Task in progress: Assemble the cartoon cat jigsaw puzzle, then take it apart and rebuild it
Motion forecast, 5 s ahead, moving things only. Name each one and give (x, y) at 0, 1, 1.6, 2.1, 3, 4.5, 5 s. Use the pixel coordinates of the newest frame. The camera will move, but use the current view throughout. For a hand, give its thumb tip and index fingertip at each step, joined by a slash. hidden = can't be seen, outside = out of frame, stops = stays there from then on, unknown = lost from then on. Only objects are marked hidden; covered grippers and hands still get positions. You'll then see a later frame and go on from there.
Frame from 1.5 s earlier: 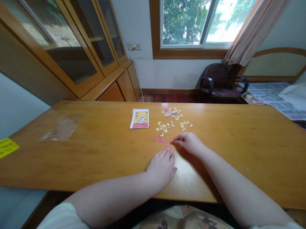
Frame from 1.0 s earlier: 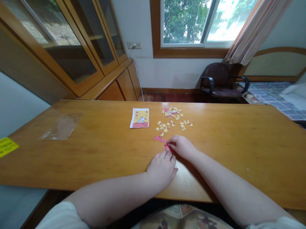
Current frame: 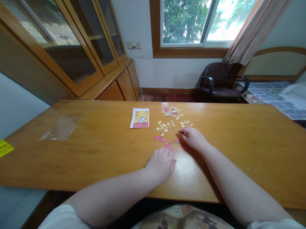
pink edge puzzle piece: (161, 139) hidden hidden hidden (159, 139) (167, 135) (186, 134)
left hand: (173, 160)/(171, 157) (171, 150)/(173, 149) (169, 152)/(168, 151) (164, 142)/(164, 143) (160, 140)/(161, 136) (167, 136)/(169, 133) (186, 135)/(184, 132)
right hand: (179, 134)/(178, 134) (181, 137)/(180, 137) (185, 138)/(183, 139) (185, 150)/(184, 148) (182, 129)/(183, 132) (179, 133)/(180, 135) (186, 129)/(186, 136)

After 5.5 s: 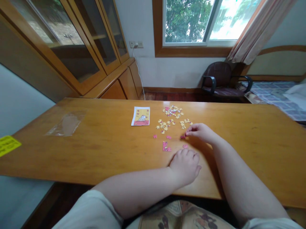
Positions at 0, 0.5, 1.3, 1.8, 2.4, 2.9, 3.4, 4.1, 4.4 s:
pink edge puzzle piece: (185, 134) (185, 141) (184, 143) stops
left hand: (200, 167)/(197, 159) (202, 175)/(195, 154) (202, 174)/(195, 154) (201, 173)/(194, 154) stops
right hand: (185, 135)/(186, 134) (185, 142)/(185, 141) (185, 142)/(184, 143) (186, 142)/(186, 143) (185, 139)/(186, 140) (186, 137)/(183, 137) (185, 140)/(185, 141) stops

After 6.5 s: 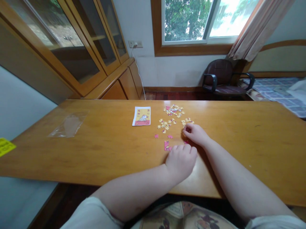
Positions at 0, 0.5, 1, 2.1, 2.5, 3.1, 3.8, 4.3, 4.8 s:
pink edge puzzle piece: (156, 135) hidden hidden (178, 143) (183, 146) (184, 148) stops
left hand: (194, 155)/(190, 153) (157, 137)/(155, 136) (155, 135)/(156, 133) (177, 144)/(179, 144) (180, 146)/(182, 147) (183, 147)/(184, 148) stops
right hand: (185, 132)/(186, 133) (184, 130)/(185, 131) (184, 129)/(185, 131) (191, 142)/(194, 140) (187, 143)/(193, 144) stops

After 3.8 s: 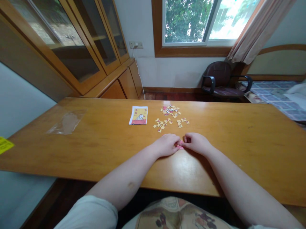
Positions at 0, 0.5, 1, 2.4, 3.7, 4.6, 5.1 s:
pink edge puzzle piece: (165, 136) (165, 136) (165, 136) (165, 136) (170, 142) (171, 145) (171, 145)
left hand: (180, 147)/(178, 147) (180, 147)/(178, 148) (179, 147)/(178, 149) (158, 130)/(159, 130) (171, 141)/(172, 141) (171, 144)/(172, 144) (172, 144)/(172, 145)
right hand: (181, 144)/(187, 144) (181, 144)/(187, 145) (182, 144)/(187, 145) (183, 143)/(183, 140) stops

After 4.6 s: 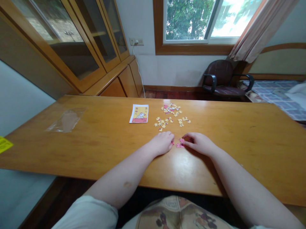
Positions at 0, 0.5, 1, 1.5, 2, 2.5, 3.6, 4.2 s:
left hand: (172, 143)/(172, 143) (173, 143)/(173, 144) (175, 145)/(174, 145) (176, 145)/(175, 146) (165, 144)/(165, 142) (167, 145)/(166, 145) (167, 144)/(167, 143) (164, 147)/(163, 139)
right hand: (182, 142)/(183, 141) (182, 142)/(183, 141) (183, 142)/(183, 141) (183, 143)/(182, 141) (180, 149)/(176, 148) (175, 146)/(175, 147) (177, 145)/(174, 145) (184, 147)/(182, 141)

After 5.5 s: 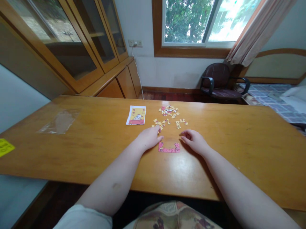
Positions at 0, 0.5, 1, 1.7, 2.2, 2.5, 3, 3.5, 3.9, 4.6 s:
yellow puzzle piece: (158, 132) (158, 132) (158, 132) (158, 132) (158, 132) (157, 132) (164, 132) (171, 130) (172, 130) hidden
left hand: (162, 137)/(160, 133) (159, 121)/(159, 122) (158, 121)/(159, 121) (158, 121)/(159, 121) (155, 123)/(156, 124) (155, 131)/(157, 131) (163, 133)/(161, 133) (157, 123)/(158, 123) (168, 134)/(170, 124) (168, 133)/(170, 125)
right hand: (182, 137)/(182, 136) (189, 122)/(188, 123) (187, 123)/(185, 122) (191, 122)/(188, 118) (190, 122)/(188, 119) (189, 122)/(186, 119) (179, 128)/(176, 127) (172, 134)/(171, 130) (177, 129)/(176, 124) (176, 133)/(173, 128)

